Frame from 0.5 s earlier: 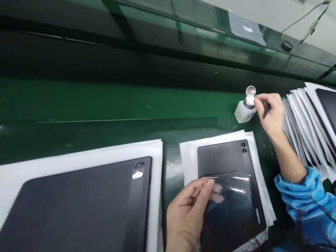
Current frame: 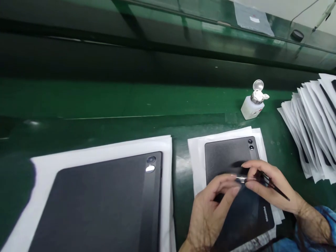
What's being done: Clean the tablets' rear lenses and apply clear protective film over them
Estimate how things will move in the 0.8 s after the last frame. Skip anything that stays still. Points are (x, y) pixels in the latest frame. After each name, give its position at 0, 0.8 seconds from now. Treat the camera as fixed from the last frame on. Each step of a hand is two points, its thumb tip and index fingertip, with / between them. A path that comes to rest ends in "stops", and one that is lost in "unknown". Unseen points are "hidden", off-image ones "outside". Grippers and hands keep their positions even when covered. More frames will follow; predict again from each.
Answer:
black tweezers: (272, 185) (277, 173)
clear plastic film sheet: (239, 209) (247, 206)
left hand: (237, 184)/(236, 178) (242, 191)/(246, 194)
right hand: (246, 186)/(240, 171) (256, 184)/(265, 182)

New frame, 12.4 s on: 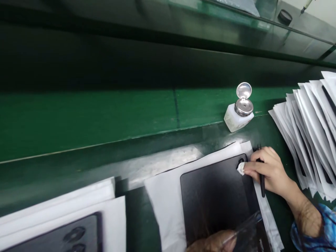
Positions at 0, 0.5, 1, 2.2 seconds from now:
small white cleaning wipe: (241, 168) (254, 142) (250, 103) (250, 103)
black tweezers: (261, 174) (272, 161) hidden (280, 203)
clear plastic film sheet: hidden hidden (244, 247) outside
right hand: (241, 169)/(238, 169) (259, 144)/(255, 145) (285, 121)/(267, 108) (259, 229)/(269, 222)

